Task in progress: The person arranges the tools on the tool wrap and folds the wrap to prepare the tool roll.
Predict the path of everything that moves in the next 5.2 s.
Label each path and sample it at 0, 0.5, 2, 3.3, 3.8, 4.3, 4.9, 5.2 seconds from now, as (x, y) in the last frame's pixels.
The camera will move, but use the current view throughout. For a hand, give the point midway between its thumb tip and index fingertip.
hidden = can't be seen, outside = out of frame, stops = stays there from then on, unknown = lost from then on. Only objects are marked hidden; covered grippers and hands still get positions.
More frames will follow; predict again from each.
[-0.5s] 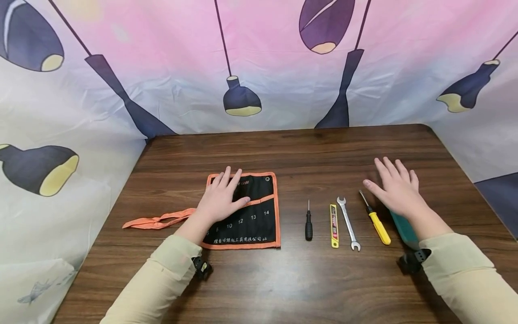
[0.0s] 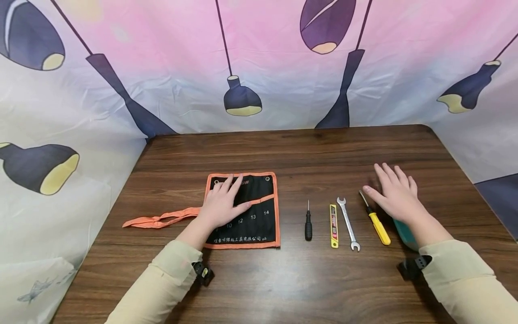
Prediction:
black tool wrap with orange trim: (241, 211) (241, 211) (239, 208) (242, 206) (244, 204) (248, 202) stops
teal utility knife: (402, 228) (402, 228) (402, 228) (402, 228) (402, 228) (401, 222) (400, 219) (399, 218)
left hand: (240, 189) (242, 197) (238, 209) (235, 210) (239, 218) (233, 216) (241, 218) (238, 217)
right hand: (366, 175) (366, 179) (370, 185) (386, 191) (385, 201) (385, 204) (388, 207) (388, 208)

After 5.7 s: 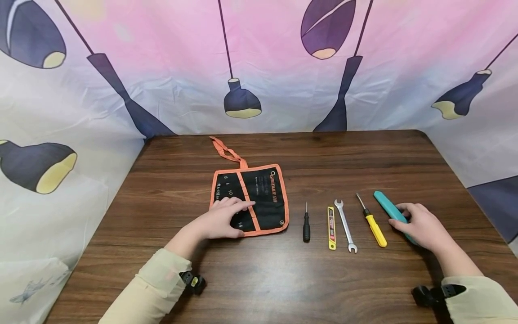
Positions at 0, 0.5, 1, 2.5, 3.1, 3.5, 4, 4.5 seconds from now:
teal utility knife: (395, 216) (391, 209) (368, 201) (322, 197) (308, 205) (301, 213) (292, 219) (286, 220)
left hand: (243, 219) (245, 227) (248, 226) stops
right hand: (387, 214) (382, 210) (361, 202) (315, 200) (299, 207) (293, 214) (285, 221) (277, 223)

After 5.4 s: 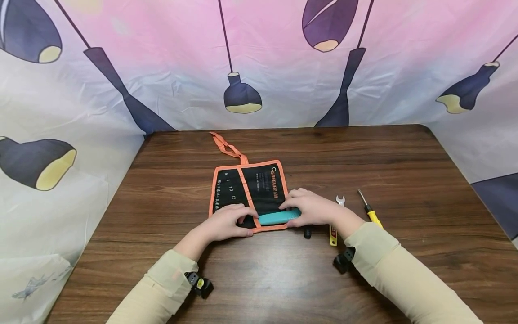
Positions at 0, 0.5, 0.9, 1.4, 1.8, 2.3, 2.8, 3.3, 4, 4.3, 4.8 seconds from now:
teal utility knife: (285, 217) (286, 216) (285, 216) (278, 216) (273, 217) (270, 217) (268, 218) stops
right hand: (277, 219) (299, 215) (297, 213) (287, 214) (277, 216) (272, 217) (266, 218) (273, 216) (263, 219) (260, 219) (264, 213)

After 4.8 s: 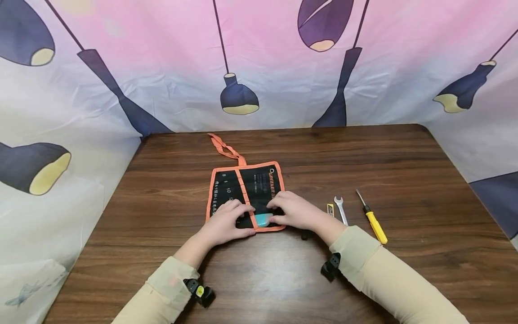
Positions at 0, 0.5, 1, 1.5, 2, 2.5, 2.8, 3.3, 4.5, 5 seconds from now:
yellow-handled screwdriver: (372, 218) (372, 218) (372, 218) (372, 218) (372, 221) (377, 217) (375, 214) (365, 204) (311, 195) (300, 195)
right hand: (262, 215) (294, 202) (321, 195) (349, 198) (361, 207) (368, 212) (372, 219) (364, 208) (308, 197) (297, 197)

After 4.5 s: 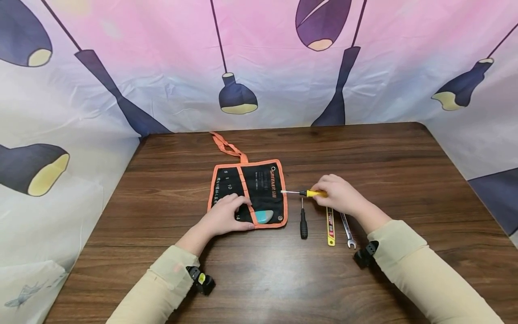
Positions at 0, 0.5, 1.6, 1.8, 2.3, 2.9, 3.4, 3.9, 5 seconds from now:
yellow-handled screwdriver: (311, 193) (299, 194) (280, 201) (275, 201) (265, 202) (266, 203) (261, 203) stops
right hand: (307, 196) (297, 196) (275, 203) (270, 203) (263, 205) (275, 205) (270, 204) (266, 204) (260, 205)

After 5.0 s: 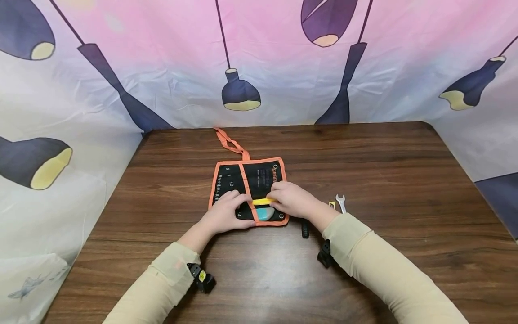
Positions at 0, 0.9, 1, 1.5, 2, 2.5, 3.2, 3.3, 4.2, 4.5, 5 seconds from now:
right hand: (262, 203) (267, 203) (268, 202) (264, 202) (258, 202) (253, 203) (250, 203) (250, 203) (252, 202) (261, 197) (282, 192)

